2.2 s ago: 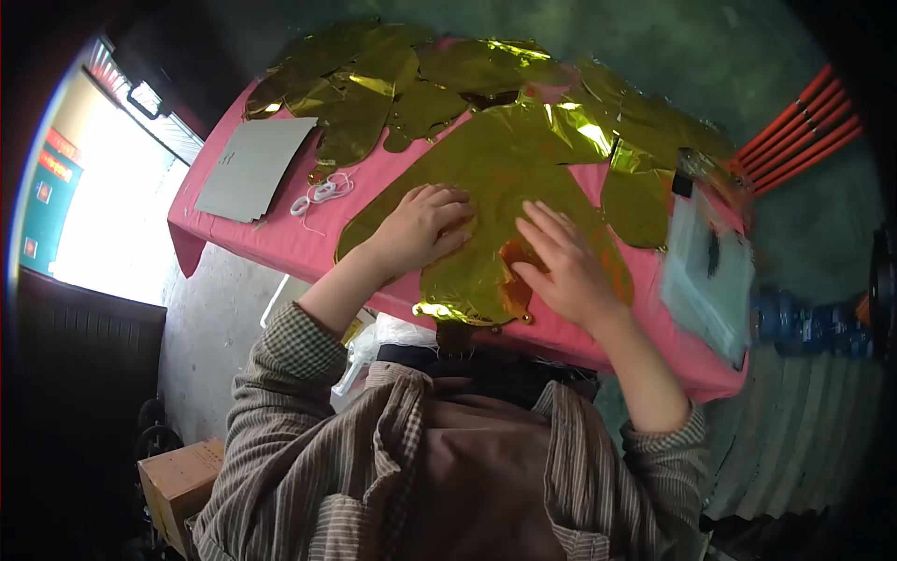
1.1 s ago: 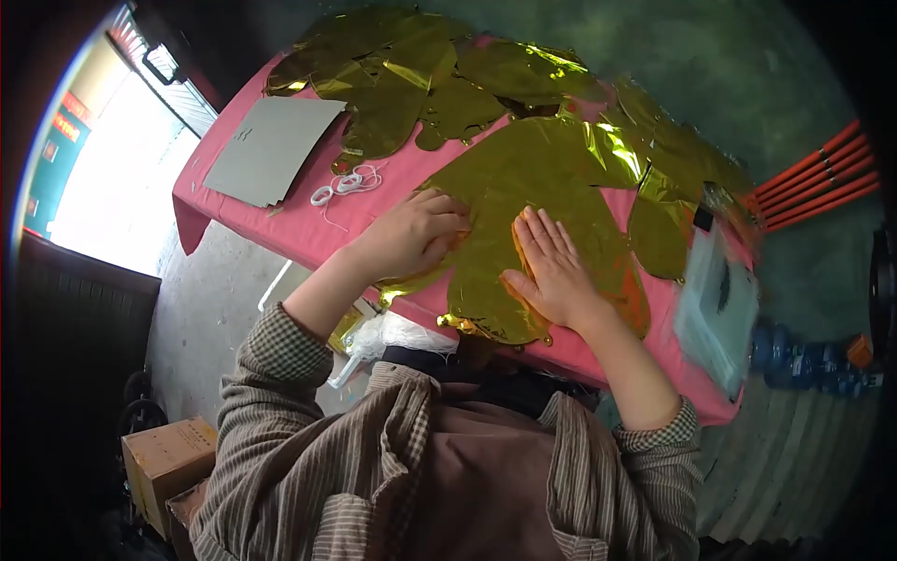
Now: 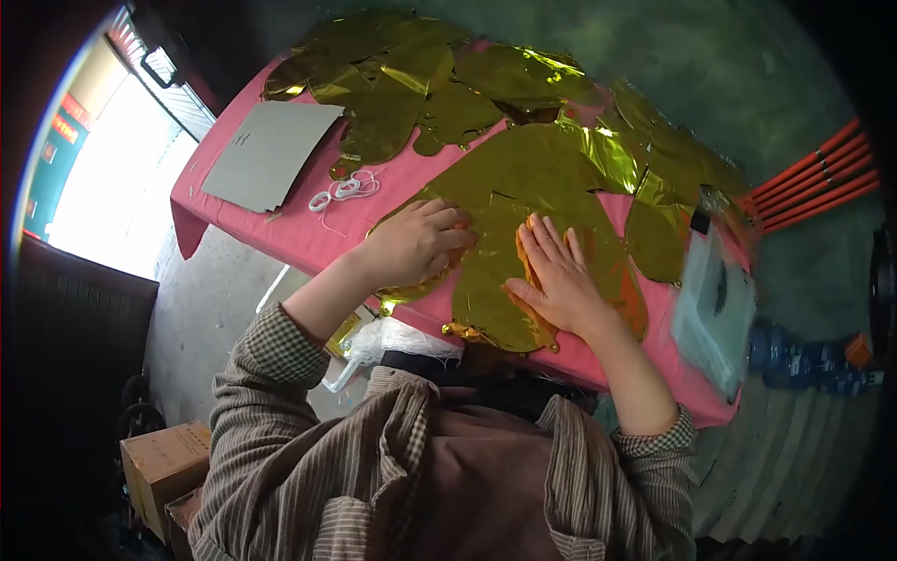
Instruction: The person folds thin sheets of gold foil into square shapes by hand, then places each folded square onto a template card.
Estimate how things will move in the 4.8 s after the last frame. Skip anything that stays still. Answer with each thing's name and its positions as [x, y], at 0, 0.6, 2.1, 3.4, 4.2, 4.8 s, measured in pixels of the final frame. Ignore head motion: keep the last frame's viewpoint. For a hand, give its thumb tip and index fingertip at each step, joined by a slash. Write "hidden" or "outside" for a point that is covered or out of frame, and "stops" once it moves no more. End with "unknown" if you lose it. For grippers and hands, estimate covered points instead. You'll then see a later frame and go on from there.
gold foil sheet: [510, 229] [513, 226] [542, 227] [500, 228] stops
left hand: [445, 256]/[473, 238] [442, 253]/[469, 237] [535, 225]/[541, 204] [509, 228]/[525, 202] [507, 209]/[528, 188] [504, 211]/[533, 183]

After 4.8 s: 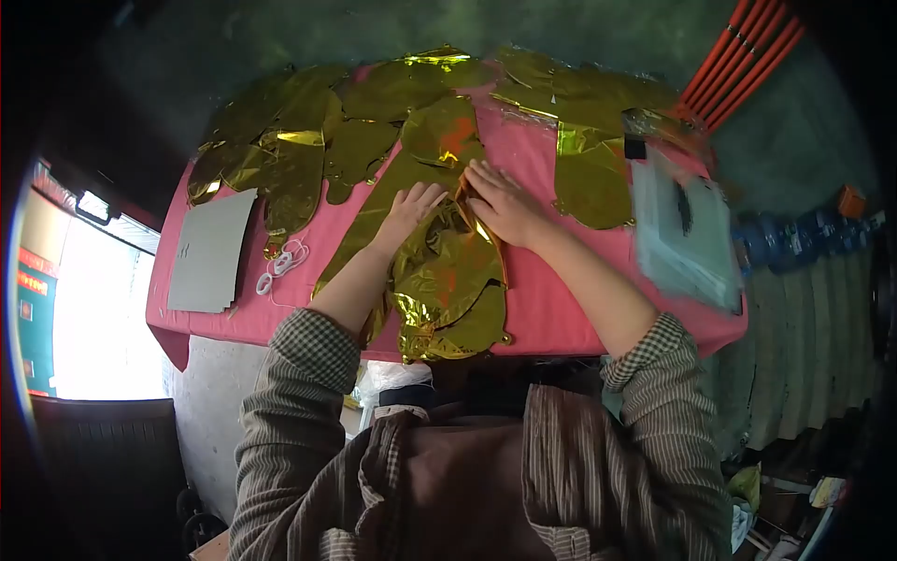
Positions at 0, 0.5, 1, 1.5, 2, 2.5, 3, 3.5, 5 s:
gold foil sheet: [432, 245] [428, 249] [434, 250] [438, 240] [422, 237] stops
left hand: [431, 223]/[446, 186] [431, 229]/[445, 190] [452, 224]/[452, 180] [424, 208]/[434, 196] [469, 282]/[475, 258] [469, 281]/[477, 256] [483, 298]/[503, 258] stops
right hand: [470, 200]/[469, 167] [461, 204]/[458, 170] [460, 207]/[460, 174] [458, 210]/[458, 173] [462, 187]/[463, 160] [465, 180]/[466, 148] unknown

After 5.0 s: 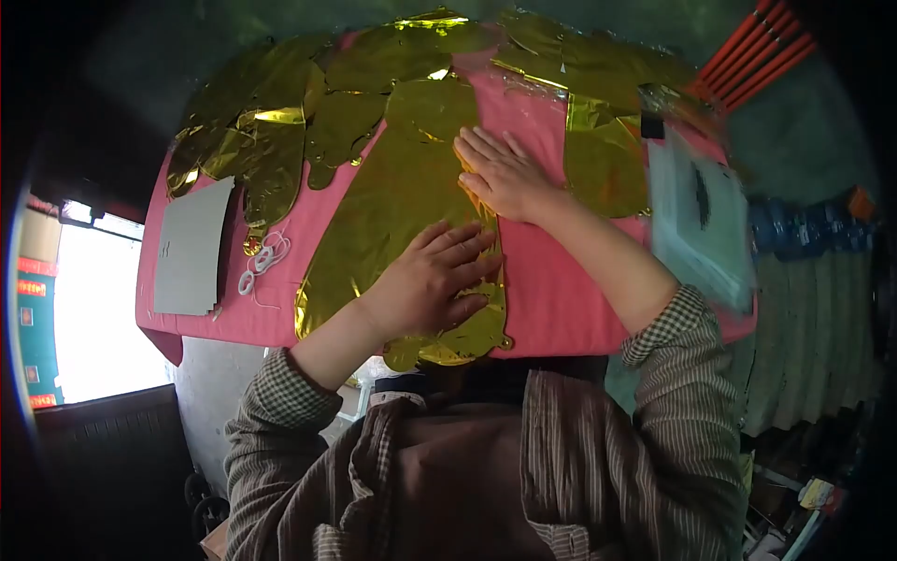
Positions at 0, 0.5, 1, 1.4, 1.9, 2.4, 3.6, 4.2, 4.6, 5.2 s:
gold foil sheet: [418, 222] [421, 227] [413, 227] [415, 232] [416, 238] [418, 243] [442, 238] [439, 236] [444, 229] [440, 227]
left hand: [478, 300]/[501, 259] [469, 321]/[486, 288] [488, 331]/[505, 266] [394, 325]/[389, 285] [331, 277]/[321, 277] [325, 298]/[296, 250] [416, 276]/[426, 236] [420, 279]/[427, 239] [436, 257]/[434, 231] [434, 259]/[433, 231]

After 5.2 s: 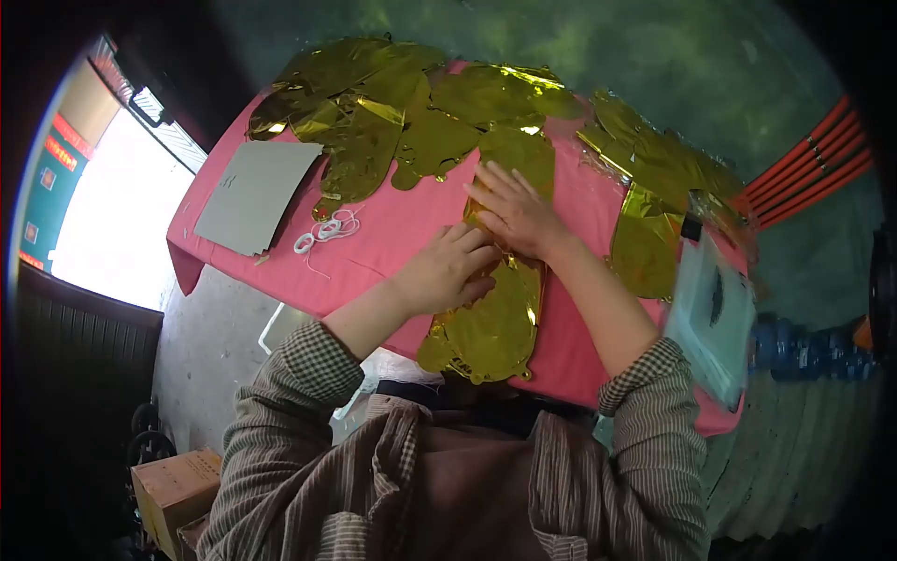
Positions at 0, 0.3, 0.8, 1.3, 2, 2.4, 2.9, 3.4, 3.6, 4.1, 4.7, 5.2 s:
left hand: [487, 285]/[494, 260] [487, 285]/[495, 260] [489, 287]/[496, 258] [483, 325]/[492, 273] [431, 290]/[440, 271] [463, 252]/[476, 222] [426, 360]/[441, 330] [463, 264]/[475, 246] stops

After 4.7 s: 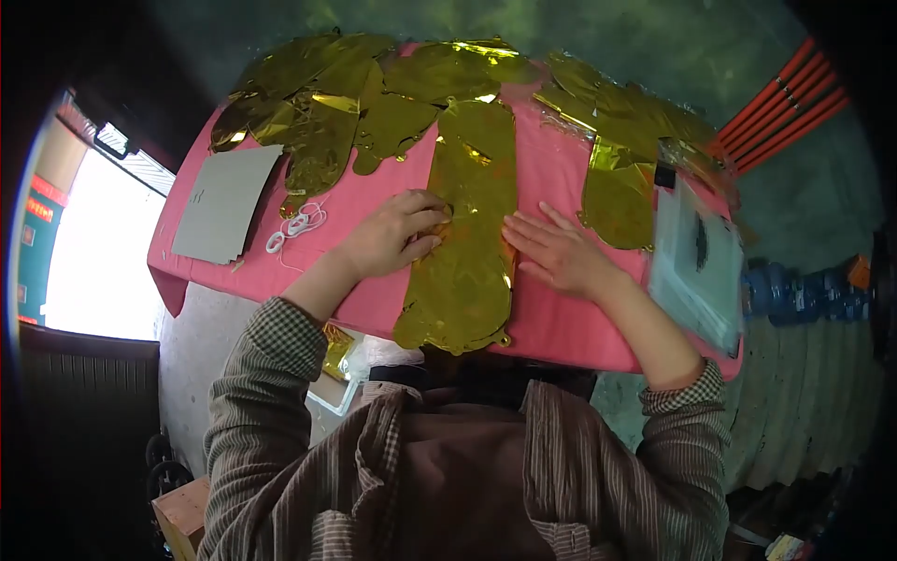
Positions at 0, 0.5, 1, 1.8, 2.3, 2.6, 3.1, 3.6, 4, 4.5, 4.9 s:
gold foil sheet: [468, 227] [467, 226] [473, 233] [477, 181] stops
left hand: [431, 240]/[444, 220] [431, 239]/[446, 219] [407, 245]/[432, 231] [443, 224]/[439, 195] [445, 223]/[436, 209] [444, 219]/[431, 207] [435, 226]/[432, 204] [457, 261]/[471, 224] [457, 260]/[471, 225] [459, 253]/[471, 220] [414, 219]/[425, 198]
right hand: [523, 265]/[507, 231] [508, 250]/[485, 237] [519, 252]/[497, 236] [513, 212]/[513, 219] [518, 211]/[526, 187] [516, 211]/[523, 189] [517, 210]/[523, 192] [516, 209]/[525, 192] [526, 209]/[536, 183] [499, 243]/[502, 193] [498, 246]/[503, 192]

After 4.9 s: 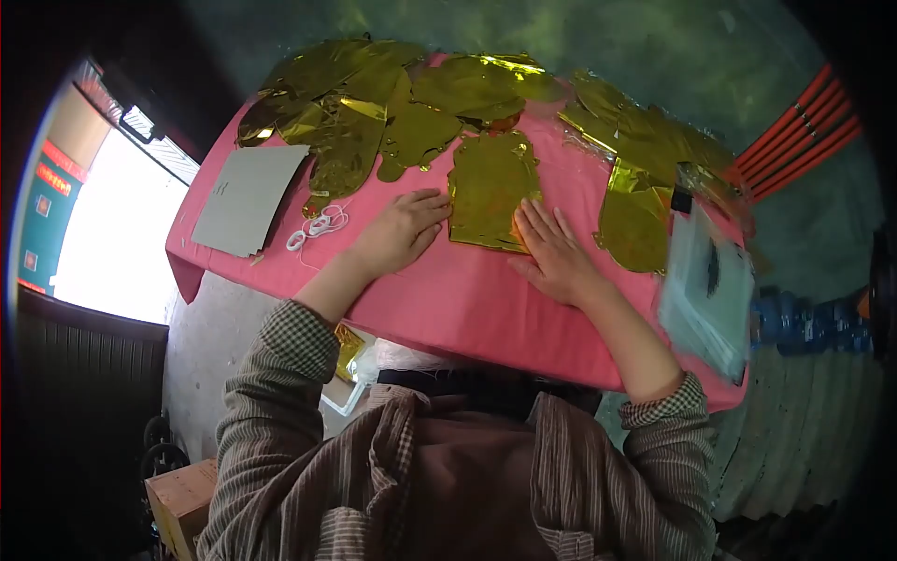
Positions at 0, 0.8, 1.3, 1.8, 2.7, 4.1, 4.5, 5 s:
gold foil sheet: [495, 191] [497, 190] [496, 191] [496, 189] [497, 190] [490, 248] stops
left hand: [434, 229]/[446, 210] [458, 220]/[453, 217] [455, 220]/[446, 196] [480, 258]/[497, 223] [477, 252]/[481, 244] [487, 312]/[510, 269] [487, 311]/[514, 276] [499, 313]/[526, 284]

